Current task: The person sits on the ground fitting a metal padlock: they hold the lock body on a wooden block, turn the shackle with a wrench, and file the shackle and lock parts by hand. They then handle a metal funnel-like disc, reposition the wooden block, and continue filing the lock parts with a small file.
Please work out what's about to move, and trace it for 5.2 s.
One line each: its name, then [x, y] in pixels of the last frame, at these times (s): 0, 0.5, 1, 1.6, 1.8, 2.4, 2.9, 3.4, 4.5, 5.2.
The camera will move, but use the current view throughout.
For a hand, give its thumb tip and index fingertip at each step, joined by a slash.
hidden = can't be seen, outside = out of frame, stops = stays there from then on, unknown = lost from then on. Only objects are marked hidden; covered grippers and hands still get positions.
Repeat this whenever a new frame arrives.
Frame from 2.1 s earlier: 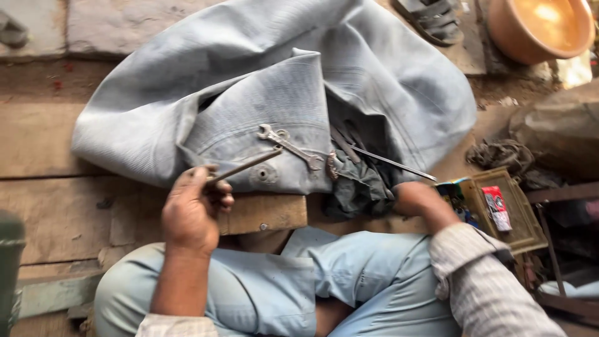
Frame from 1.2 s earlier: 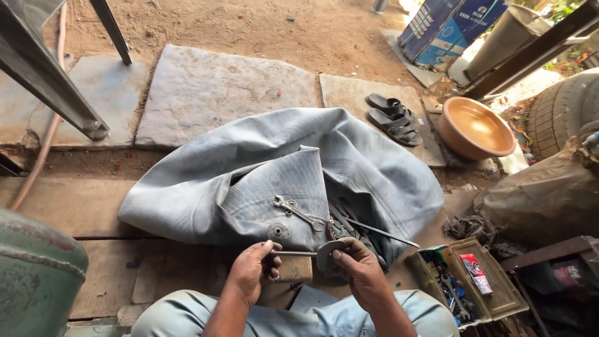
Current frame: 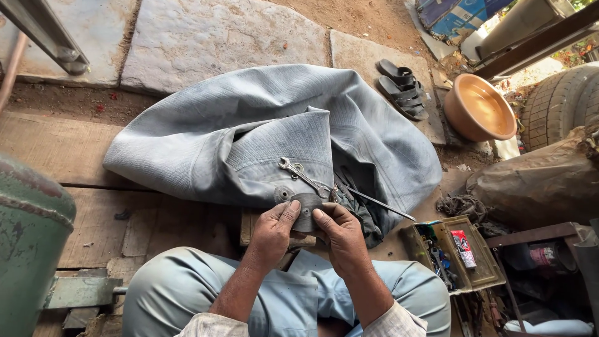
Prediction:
long metal valve stem: hidden hidden hidden hidden [327, 228] [316, 260] [308, 236] hidden [290, 257] [295, 252]
dark round rubber disc: [305, 213] [311, 213] [315, 214] [311, 213] [306, 220] [305, 229] [305, 221] [294, 227] [291, 228] [290, 245]
left hand: [295, 203]/[310, 207] [302, 205]/[311, 209] [308, 200]/[312, 199] [306, 202]/[306, 209] [303, 212]/[300, 214] [305, 220]/[297, 223] [302, 210]/[298, 215] [291, 226]/[288, 227] [284, 227]/[281, 235] [288, 238]/[286, 245]
right hand: [321, 212]/[314, 208] [323, 215]/[319, 213] [328, 217]/[324, 214] [317, 219]/[319, 217] [309, 227]/[314, 224] [308, 249]/[311, 245] [307, 239]/[300, 246] [302, 234]/[298, 249] [297, 228]/[303, 228] [304, 246]/[301, 254]

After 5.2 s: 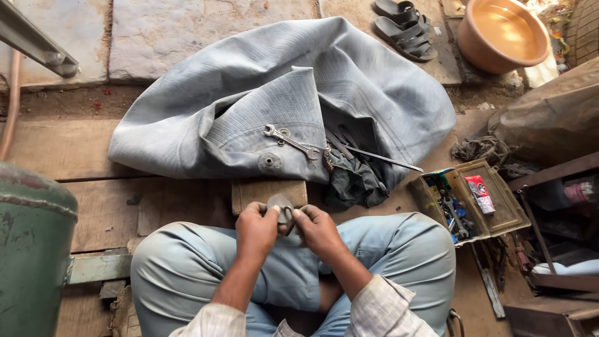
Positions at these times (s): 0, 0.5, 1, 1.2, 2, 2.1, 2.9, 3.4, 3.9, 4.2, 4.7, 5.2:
long metal valve stem: [286, 217] hidden hidden hidden hidden hidden [279, 227] [280, 226] [282, 225] hidden hidden hidden
dark round rubber disc: [281, 211] [283, 212] [287, 205] [286, 209] [282, 226] [283, 226] [278, 215] [288, 216] [296, 218] [294, 220] [291, 216] [282, 222]
left hand: [277, 204]/[277, 211] [290, 204]/[291, 225] [294, 204]/[290, 217] [280, 208]/[280, 228] [281, 199]/[273, 217] [281, 200]/[273, 218] [264, 214]/[276, 218] [274, 217]/[280, 224] [279, 211]/[286, 216] [284, 213]/[289, 216] [277, 207]/[278, 219] [268, 179]/[266, 211]
right hand: [295, 210]/[295, 218] [295, 206]/[296, 211] [295, 191]/[296, 197] [296, 206]/[297, 208] [290, 236]/[290, 242] [290, 236]/[288, 244] [280, 242]/[286, 233] [279, 229]/[289, 236] [286, 230]/[297, 243] [290, 232]/[301, 242] [297, 211]/[293, 231] [274, 229]/[282, 249]

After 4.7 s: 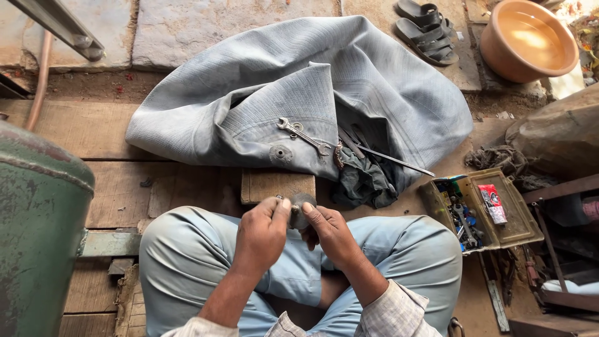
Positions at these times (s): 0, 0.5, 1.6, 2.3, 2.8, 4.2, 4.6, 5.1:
long metal valve stem: hidden hidden hidden hidden hidden [239, 294] [240, 286] [289, 256]
dark round rubber disc: [300, 211] [290, 217] [300, 219] [301, 227] [321, 270] [304, 287] [305, 281] [311, 250]
left hand: [287, 201]/[286, 213] [280, 173]/[276, 204] [295, 199]/[277, 224] [311, 243]/[300, 247] [318, 293]/[296, 295] [295, 311]/[276, 314] [297, 314]/[278, 308] [296, 258]/[293, 267]
right hand: [307, 207]/[301, 226] [283, 222]/[290, 243] [303, 206]/[294, 224] [303, 208]/[315, 218] [307, 263]/[327, 281] [338, 260]/[332, 276] [296, 267]/[310, 288] [336, 247]/[317, 247]

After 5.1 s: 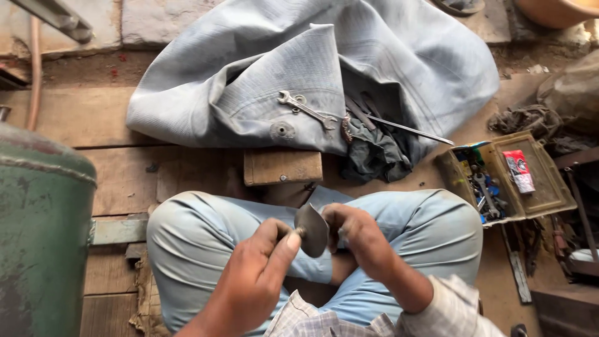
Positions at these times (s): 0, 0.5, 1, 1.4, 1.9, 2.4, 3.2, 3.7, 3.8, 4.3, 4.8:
long metal valve stem: [288, 238] [276, 208] [267, 188] [266, 182] [297, 180] [292, 174] [233, 164] [227, 164] [228, 165] [232, 159] [240, 160]
dark round rubber disc: [312, 230] [304, 210] [311, 188] [306, 187] [318, 177] [308, 172] [238, 135] [229, 136] [231, 137] [234, 139] [242, 144]
silver open-ended wrench: [307, 110] [307, 110] [307, 110] [307, 110] [307, 110] [307, 110] [302, 107] [302, 92] [295, 98] [294, 95] [306, 101]
left hand: [296, 239]/[294, 248] [296, 194]/[287, 216] [307, 154]/[298, 173] [295, 154]/[292, 171] [299, 161]/[301, 179] [291, 173]/[296, 180] [231, 146]/[237, 148] [222, 144]/[229, 146] [223, 145]/[231, 148] [230, 145]/[236, 149] [238, 148]/[244, 154]
right hand: [338, 227]/[319, 227] [294, 229]/[297, 231] [297, 192]/[309, 201] [289, 196]/[302, 208] [312, 189]/[306, 195] [334, 179]/[317, 178] [312, 115]/[315, 106] [307, 107]/[310, 101] [289, 118]/[295, 97] [293, 107]/[299, 98] [301, 117]/[309, 112]

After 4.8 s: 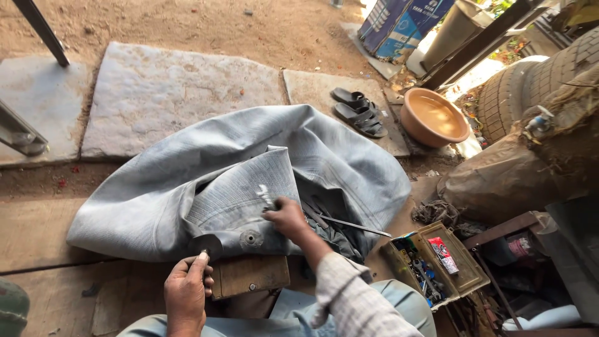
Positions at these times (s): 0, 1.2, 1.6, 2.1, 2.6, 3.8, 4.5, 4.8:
long metal valve stem: [203, 267] [206, 269] [272, 286] [294, 302] [332, 269] [284, 270] [361, 304] [482, 271]
dark round rubber disc: [206, 249] [213, 257] [266, 271] [271, 288] [351, 235] [284, 241] [344, 288] [463, 250]
silver open-ended wrench: [271, 203] outside outside outside outside hidden hidden hidden
small wooden block stool: [250, 275] [250, 275] [250, 275] [250, 275] [250, 275] [238, 270] [287, 327] [376, 275]
large grey inner tube: [248, 183] [248, 183] [248, 183] [248, 183] [248, 183] [239, 170] [253, 167] [248, 165]
left hand: [203, 254]/[208, 260] [204, 266]/[208, 272] [268, 292]/[271, 287] [270, 309]/[259, 322] [206, 262]/[195, 267] [220, 227]/[198, 247] [224, 167]/[215, 181] [213, 196]/[215, 204]
right hand: [263, 216]/[269, 210] outside [415, 296]/[415, 293] [296, 301]/[292, 319] [325, 240]/[322, 257] [274, 249]/[269, 255] [352, 314]/[339, 315] [475, 289]/[458, 281]

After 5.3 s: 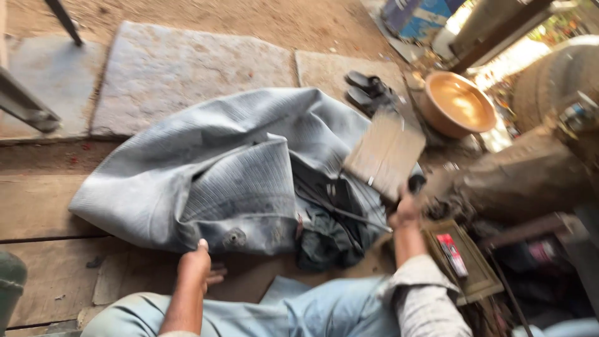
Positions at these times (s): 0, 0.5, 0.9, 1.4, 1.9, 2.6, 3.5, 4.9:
long metal valve stem: [434, 233] [404, 207] [349, 261] [308, 239] [268, 218] [251, 234] [236, 236] hidden
dark round rubber disc: [416, 183] [411, 193] [347, 234] [328, 209] [248, 218] [235, 238] [224, 239] hidden
small wooden block stool: [385, 153] [372, 159] stops
large grey inner tube: [248, 171] [244, 171] [248, 168] [237, 160] [232, 162] [217, 166] stops
left hand: [202, 241]/[207, 254] [214, 228]/[218, 250] [213, 224]/[209, 243] [201, 197]/[182, 195] [213, 239]/[210, 211] [206, 246]/[206, 227] [196, 223]/[193, 251] [199, 223]/[196, 249]
right hand: [403, 182]/[396, 177] [397, 197]/[396, 206] [338, 254]/[336, 257] [312, 221]/[317, 218] [255, 214]/[254, 215] [239, 234]/[245, 230] [223, 238]/[236, 236] [222, 229]/[207, 236]

